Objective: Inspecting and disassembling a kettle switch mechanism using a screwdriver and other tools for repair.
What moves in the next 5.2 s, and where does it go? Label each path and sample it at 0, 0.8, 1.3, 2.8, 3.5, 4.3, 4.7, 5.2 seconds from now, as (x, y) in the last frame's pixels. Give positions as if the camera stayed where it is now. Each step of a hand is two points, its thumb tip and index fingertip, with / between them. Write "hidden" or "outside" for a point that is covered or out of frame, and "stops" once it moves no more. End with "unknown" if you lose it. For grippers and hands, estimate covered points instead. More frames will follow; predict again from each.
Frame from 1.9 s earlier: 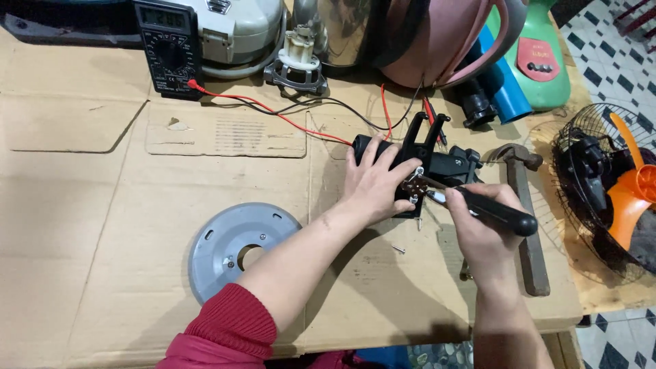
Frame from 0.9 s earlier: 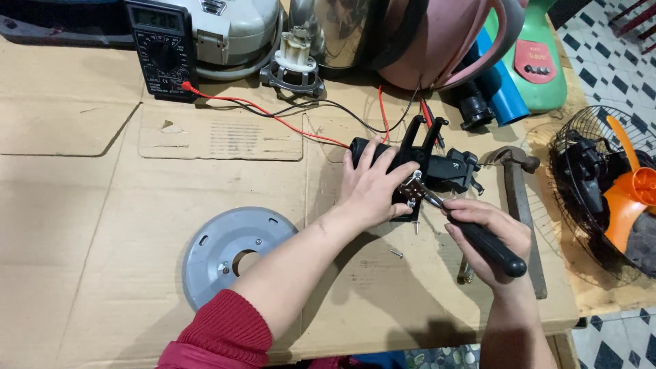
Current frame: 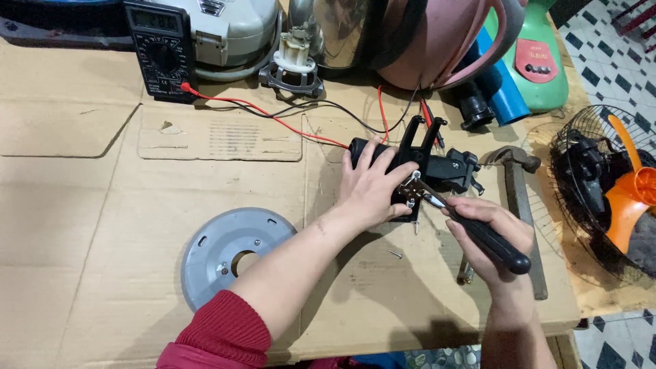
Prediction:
black-handled screwdriver: (472, 224) (466, 223) (462, 225) (476, 221) (462, 190) (463, 251) (457, 250) (456, 245)
right hand: (445, 216)/(454, 212) (441, 213)/(450, 207) (439, 215)/(447, 211) (454, 219)/(456, 207) (434, 194)/(444, 176) (439, 248)/(447, 239) (444, 251)/(435, 242) (440, 244)/(434, 236)

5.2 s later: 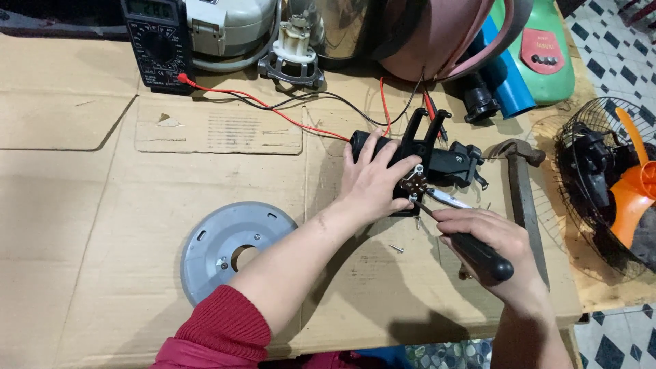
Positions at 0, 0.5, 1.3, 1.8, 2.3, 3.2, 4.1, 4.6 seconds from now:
black-handled screwdriver: (460, 240) (467, 235) (465, 239) (461, 242) (472, 232) (483, 228) (491, 221) (497, 236)
right hand: (444, 239)/(437, 231) (437, 232)/(450, 219) (439, 233)/(449, 225) (445, 245)/(437, 232) (444, 223)/(452, 216) (458, 212)/(465, 214) (461, 226)/(465, 218) (482, 244)/(488, 230)

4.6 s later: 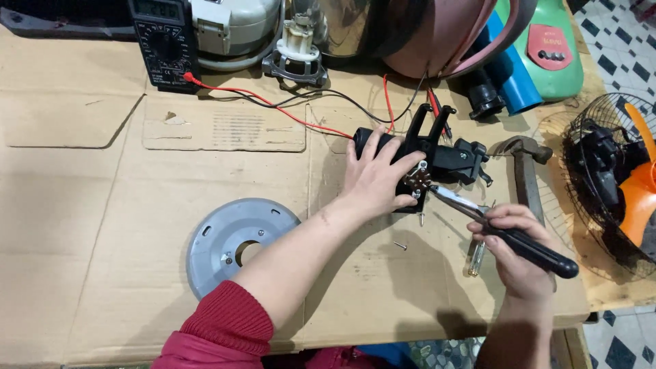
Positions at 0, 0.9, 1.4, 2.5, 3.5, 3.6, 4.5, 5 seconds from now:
black-handled screwdriver: (501, 232) (480, 230) (471, 240) (508, 236) (443, 258) stops
left hand: (415, 205)/(421, 156) (414, 204)/(421, 155) (414, 205)/(421, 156) (413, 204)/(421, 154) (405, 203)/(416, 156) (405, 203)/(416, 155) (415, 216)/(421, 159) (397, 202)/(415, 157)
right hand: (486, 239)/(492, 225) (460, 223)/(478, 223) (456, 243)/(446, 237) (488, 224)/(491, 226) (486, 262)/(486, 255) (479, 264)/(482, 252) (471, 256)/(478, 243) (470, 253)/(482, 239)

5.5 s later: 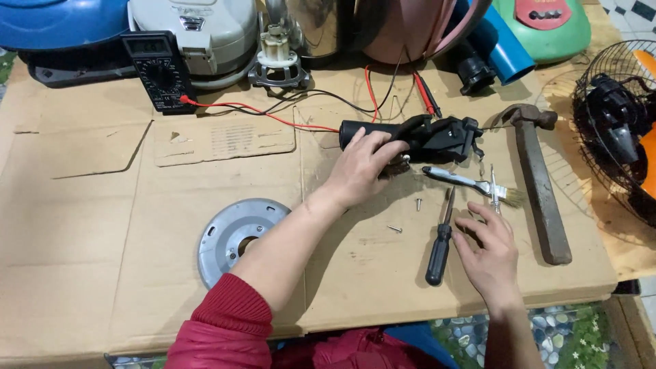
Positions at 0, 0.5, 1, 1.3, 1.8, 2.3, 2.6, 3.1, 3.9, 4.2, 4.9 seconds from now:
black forked plate with rotary switch: (402, 144) (407, 139) (417, 150) (411, 145) (415, 144) (404, 150) (395, 150) (394, 143) (407, 153) (401, 149) (390, 144)
left hand: (386, 178)/(404, 144) (394, 172)/(407, 119) (388, 168)/(412, 131) (422, 176)/(402, 126) (404, 148)/(409, 136) (393, 144)/(403, 143) (385, 134)/(398, 145) (386, 138)/(395, 128) (391, 147)/(402, 136) (398, 147)/(411, 137) (375, 139)/(391, 126)
right hand: (454, 231)/(458, 221) (469, 226)/(475, 213) (421, 169)/(422, 170) (416, 168)/(425, 167) (412, 174)/(421, 167) (408, 172)/(412, 168) (421, 164)/(423, 144) (393, 159)/(408, 167) (404, 178)/(423, 174) (406, 172)/(412, 170) (391, 171)/(406, 157)

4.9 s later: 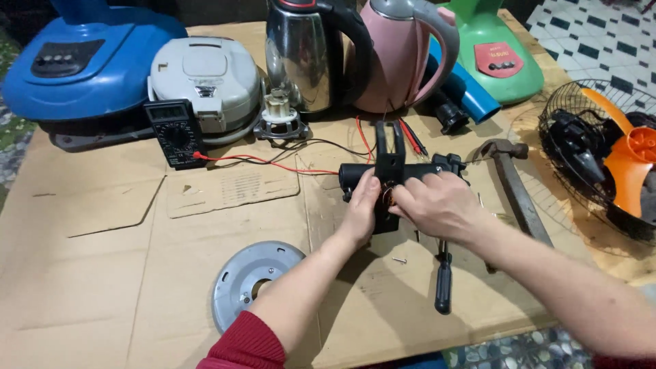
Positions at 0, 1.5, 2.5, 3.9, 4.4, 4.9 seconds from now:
black forked plate with rotary switch: (388, 182) (380, 173) (389, 187) (381, 183) (386, 189) (402, 187)
left hand: (374, 178)/(387, 166) (360, 172)/(376, 163) (378, 171)/(398, 189) (358, 166)/(396, 174) (369, 173)/(397, 180) (396, 196)/(398, 177)
right hand: (393, 205)/(404, 192) (386, 185)/(399, 195) (384, 207)/(395, 197) (429, 243)/(430, 241) (406, 254)/(406, 252) (399, 209)/(397, 222)

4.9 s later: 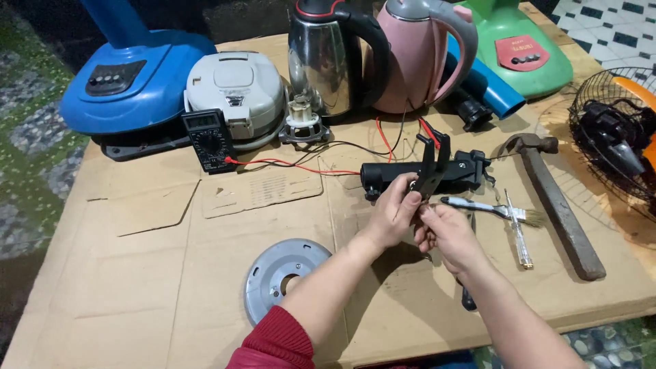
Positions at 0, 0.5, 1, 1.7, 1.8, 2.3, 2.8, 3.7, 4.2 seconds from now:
black forked plate with rotary switch: (423, 184) (414, 187) (414, 189) (414, 193) (419, 197) (420, 199) (409, 193) (419, 199) (422, 202)
left hand: (417, 192)/(419, 175) (389, 180)/(403, 177) (390, 180)/(403, 179) (398, 170)/(426, 177) (399, 171)/(425, 176) (408, 178)/(429, 179) (390, 168)/(424, 180) (403, 179)/(422, 186) (399, 181)/(417, 187)
right hand: (422, 207)/(420, 219) (426, 210)/(430, 210) (412, 205)/(430, 213) (423, 226)/(426, 219) (427, 224)/(432, 218) (428, 225)/(431, 219) (422, 228)/(424, 206) (422, 226)/(420, 194) (421, 228)/(414, 199)

